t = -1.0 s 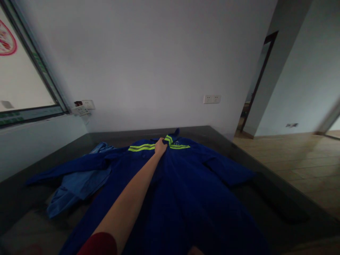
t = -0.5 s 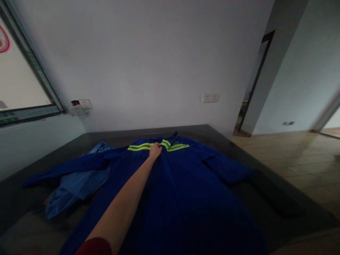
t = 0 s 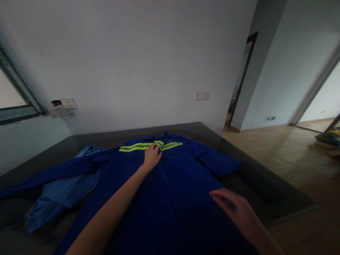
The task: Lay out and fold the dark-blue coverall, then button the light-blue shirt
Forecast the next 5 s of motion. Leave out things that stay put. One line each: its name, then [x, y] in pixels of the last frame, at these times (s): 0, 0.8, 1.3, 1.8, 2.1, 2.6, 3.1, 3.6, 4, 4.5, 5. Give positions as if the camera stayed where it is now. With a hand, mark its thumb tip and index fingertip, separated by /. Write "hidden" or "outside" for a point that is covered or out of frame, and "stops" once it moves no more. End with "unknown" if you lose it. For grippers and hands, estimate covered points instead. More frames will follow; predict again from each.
dark-blue coverall with reflective stripes: [162, 186] [162, 186] [161, 186] [163, 185] [160, 185] [158, 188] [155, 191] [152, 199] [150, 201] [153, 201] [155, 203]
left hand: [161, 153]/[160, 148] [165, 165]/[165, 159] [165, 165]/[165, 159] [161, 160]/[162, 156] [137, 167]/[139, 161] [133, 172]/[134, 165] [128, 183]/[130, 173] [122, 197]/[125, 184] [141, 170]/[147, 167] [147, 166]/[150, 164] [152, 167]/[152, 165]
right hand: [214, 200]/[209, 197] [237, 141]/[232, 139] [235, 130]/[229, 127] [216, 146]/[215, 145] [179, 162]/[179, 157] [174, 166]/[173, 159] [175, 175]/[174, 166] [176, 187]/[174, 175] [153, 171]/[152, 171] [159, 163]/[156, 160] [159, 164]/[157, 161]

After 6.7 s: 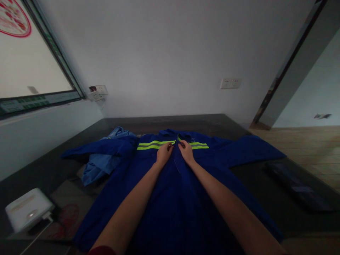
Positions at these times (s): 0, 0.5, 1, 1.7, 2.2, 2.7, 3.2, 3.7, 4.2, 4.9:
right hand: [179, 145]/[177, 143] [178, 147]/[175, 144] [177, 148]/[175, 145] [176, 146]/[175, 145] [176, 148]/[175, 147] [176, 147]/[176, 147] [176, 148]/[177, 149] [177, 144]/[179, 147] stops

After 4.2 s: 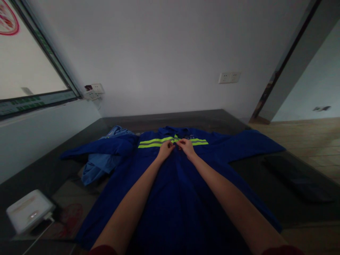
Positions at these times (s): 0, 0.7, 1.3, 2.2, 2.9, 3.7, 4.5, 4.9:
dark-blue coverall with reflective stripes: [175, 180] [175, 180] [174, 180] [171, 177] [174, 172] [176, 169] stops
left hand: [174, 146]/[173, 147] [171, 143]/[173, 144] [172, 143]/[173, 143] [146, 143]/[145, 139] [146, 149]/[147, 144] [152, 147]/[152, 142] [150, 151]/[153, 151] [170, 146]/[172, 143]
right hand: [175, 142]/[178, 144] [176, 142]/[178, 143] [176, 142]/[177, 143] [196, 141]/[197, 136] [196, 143]/[198, 137] [198, 145]/[198, 138] [193, 147]/[191, 147] [176, 147]/[176, 142]

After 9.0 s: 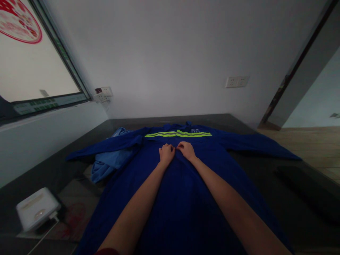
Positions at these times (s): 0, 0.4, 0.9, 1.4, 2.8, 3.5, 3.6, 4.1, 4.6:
left hand: [174, 148]/[174, 150] [176, 148]/[174, 149] [176, 150]/[175, 150] [174, 148]/[174, 148] [174, 149]/[176, 146] [174, 148]/[177, 147] [174, 148]/[178, 147] [177, 158]/[181, 155] [172, 168]/[174, 165]
right hand: [178, 148]/[177, 148] [178, 146]/[178, 146] [178, 146]/[178, 147] [178, 146]/[177, 147] [195, 156]/[193, 155] [188, 204]/[181, 199] [192, 206]/[188, 205] outside/[182, 231] outside

